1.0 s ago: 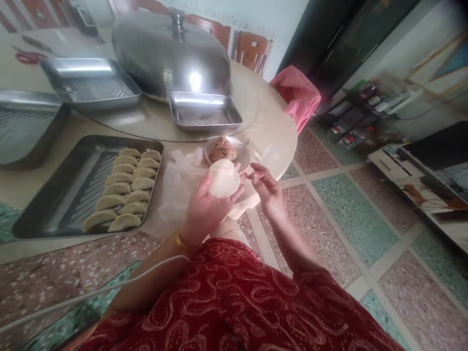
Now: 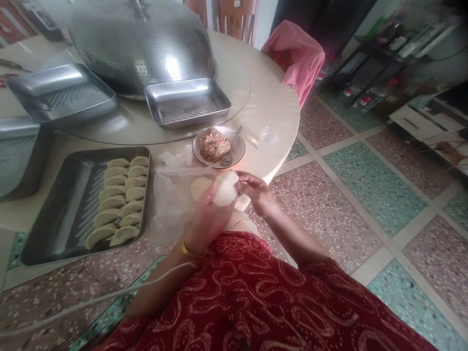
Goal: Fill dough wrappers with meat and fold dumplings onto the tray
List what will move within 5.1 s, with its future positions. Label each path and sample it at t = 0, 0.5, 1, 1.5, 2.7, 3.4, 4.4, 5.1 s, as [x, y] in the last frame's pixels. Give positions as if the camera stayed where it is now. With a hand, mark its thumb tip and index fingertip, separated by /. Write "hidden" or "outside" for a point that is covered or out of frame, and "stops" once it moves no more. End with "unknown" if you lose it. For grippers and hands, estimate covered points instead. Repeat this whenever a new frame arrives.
round dough wrapper: [226, 188] [230, 191] [229, 193] [216, 192] [224, 205] [220, 197] [224, 199] [222, 201]
left hand: [216, 180]/[232, 176] [219, 182]/[233, 176] [208, 180]/[232, 174] [188, 180]/[215, 172] [205, 184]/[230, 182] [200, 184]/[224, 179] [206, 186]/[227, 180] [204, 187]/[226, 180]
right hand: [237, 184]/[237, 184] [238, 184]/[242, 186] [238, 185]/[239, 188] [228, 185]/[225, 183] [223, 189]/[224, 191] [228, 122]/[230, 120] [244, 149]/[240, 153] [237, 156]/[235, 162]

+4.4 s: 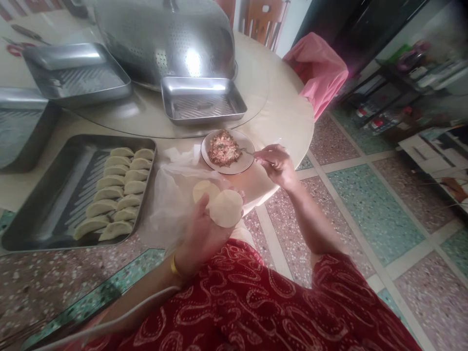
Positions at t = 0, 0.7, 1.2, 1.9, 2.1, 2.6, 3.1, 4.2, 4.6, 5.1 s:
round dough wrapper: [226, 208] [224, 210] [224, 210] [222, 209] [223, 210] [223, 210] [222, 210] [231, 191] [230, 194] [229, 195]
metal spoon: [248, 152] [246, 162] [243, 167] [252, 163] [254, 156] [251, 168] [254, 164] [249, 167] [256, 180] [274, 182]
dollop of minced meat filling: hidden [232, 165] [229, 167] [236, 166] [236, 165] [236, 166] [238, 166] [232, 171] [231, 187] [231, 194]
left hand: [210, 192]/[232, 188] [208, 193]/[231, 188] [207, 192]/[231, 188] [204, 192]/[229, 189] [206, 193]/[230, 189] [206, 193]/[229, 189] [204, 193]/[229, 189] [216, 177]/[236, 174] [213, 178]/[235, 177] [213, 179]/[238, 178]
right hand: [255, 158]/[250, 161] [247, 165]/[243, 170] [244, 168]/[237, 173] [258, 168]/[255, 171] [260, 161]/[255, 163] [249, 169]/[243, 174] [250, 168]/[247, 172] [265, 152]/[261, 156] [278, 180]/[267, 183] [304, 184]/[291, 182]

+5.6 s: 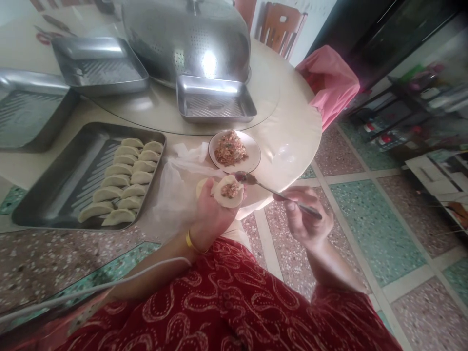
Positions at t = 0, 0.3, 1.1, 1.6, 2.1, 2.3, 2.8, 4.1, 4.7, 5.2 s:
round dough wrapper: [229, 192] [227, 193] [229, 196] [229, 195] [229, 197] [228, 196] [228, 196] [236, 195] [240, 197] [245, 205]
metal spoon: [275, 193] [275, 188] [258, 191] [272, 193] [267, 189] [265, 194] [258, 193] [250, 157] stops
dollop of minced meat filling: [230, 191] [228, 193] [230, 196] [229, 195] [229, 197] [229, 196] [229, 196] [236, 194] [241, 196] [245, 204]
left hand: [212, 180]/[232, 174] [211, 182]/[229, 172] [215, 184]/[233, 177] [216, 180]/[234, 177] [217, 180]/[237, 178] [216, 182]/[234, 176] [215, 180]/[236, 176] [225, 176]/[246, 179] [227, 176]/[251, 178] [227, 178]/[258, 183]
right hand: [284, 203]/[283, 198] [297, 185]/[291, 191] [277, 186]/[271, 193] [294, 197]/[292, 193] [281, 192]/[279, 188] [275, 198]/[271, 196] [273, 207]/[266, 211] [310, 156]/[298, 150] [323, 153]/[304, 141] [270, 192]/[239, 185]

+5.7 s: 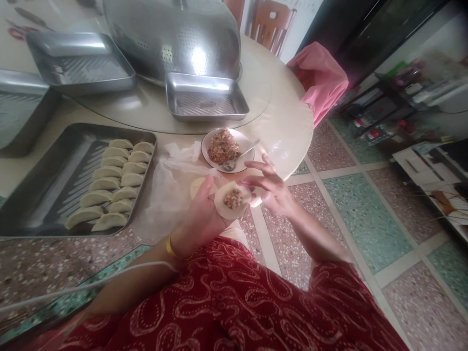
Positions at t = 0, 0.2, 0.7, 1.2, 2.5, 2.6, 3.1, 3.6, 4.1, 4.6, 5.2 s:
round dough wrapper: [232, 201] [228, 196] [225, 188] [231, 188] [229, 188] [231, 188] [233, 185] [225, 183] [226, 186] stops
dollop of minced meat filling: [233, 200] [228, 195] [226, 186] [231, 186] [230, 187] [232, 186] [233, 184] [226, 183] [226, 184] [227, 184] [230, 187]
left hand: [213, 173]/[246, 179] [207, 172]/[242, 177] [203, 166]/[236, 167] [209, 167]/[240, 167] [205, 169]/[236, 169] [206, 169]/[237, 169] [207, 167]/[236, 167] [201, 168]/[232, 163] [197, 166]/[230, 164] [199, 164]/[231, 166] [204, 165]/[238, 164]
right hand: [265, 197]/[239, 186] [270, 201]/[245, 190] [253, 232]/[238, 211] [236, 242]/[225, 219] [288, 163]/[284, 147] [291, 154]/[285, 145] [293, 164]/[284, 150] [226, 219]/[214, 203] [236, 225]/[228, 214] [244, 218]/[238, 207] [267, 187]/[256, 187]

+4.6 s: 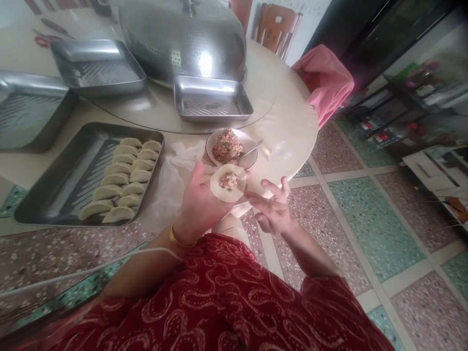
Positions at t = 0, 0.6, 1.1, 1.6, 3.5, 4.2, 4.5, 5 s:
round dough wrapper: [228, 183] [231, 185] [233, 184] [238, 190] [233, 198] [239, 201] [236, 198] [233, 198]
dollop of minced meat filling: [229, 181] [232, 184] [233, 182] [238, 188] hidden hidden hidden hidden
left hand: [203, 161]/[233, 165] [207, 163]/[239, 162] [211, 163]/[242, 166] [229, 168]/[254, 169] [242, 199]/[244, 204] [235, 195]/[245, 188] [234, 193]/[242, 182] [231, 193]/[235, 175]
right hand: [246, 215]/[240, 204] [268, 185]/[257, 184] [251, 204]/[245, 204] [247, 201]/[248, 200] [226, 212]/[224, 215] [239, 202]/[243, 191] [233, 199]/[232, 184] [235, 198]/[228, 195]

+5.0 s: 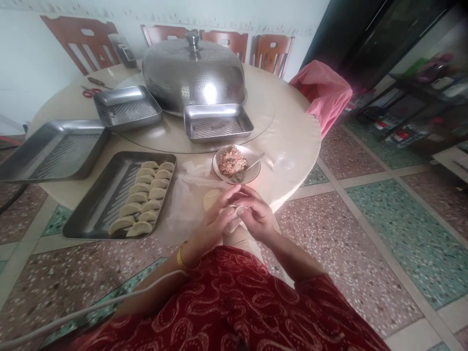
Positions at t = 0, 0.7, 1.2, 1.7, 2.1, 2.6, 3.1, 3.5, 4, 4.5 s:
round dough wrapper: [237, 210] [227, 212] [225, 212] [232, 211] [227, 210] [224, 212] [224, 214] [222, 215] [222, 215] [218, 210]
left hand: [235, 205]/[238, 188] [223, 209]/[224, 211] [221, 208]/[223, 211] [228, 214]/[233, 208] [222, 212]/[226, 207] [216, 213]/[216, 217] [218, 218]/[218, 221] [221, 218]/[220, 219] [217, 217]/[219, 217] [217, 217]/[214, 209]
right hand: [239, 209]/[232, 207] [235, 210]/[230, 207] [230, 217]/[225, 217] [234, 212]/[233, 208] [233, 211]/[226, 207] [230, 214]/[225, 210] [228, 217]/[224, 217] [226, 219]/[218, 208] [224, 214]/[219, 217] [226, 207]/[221, 205]

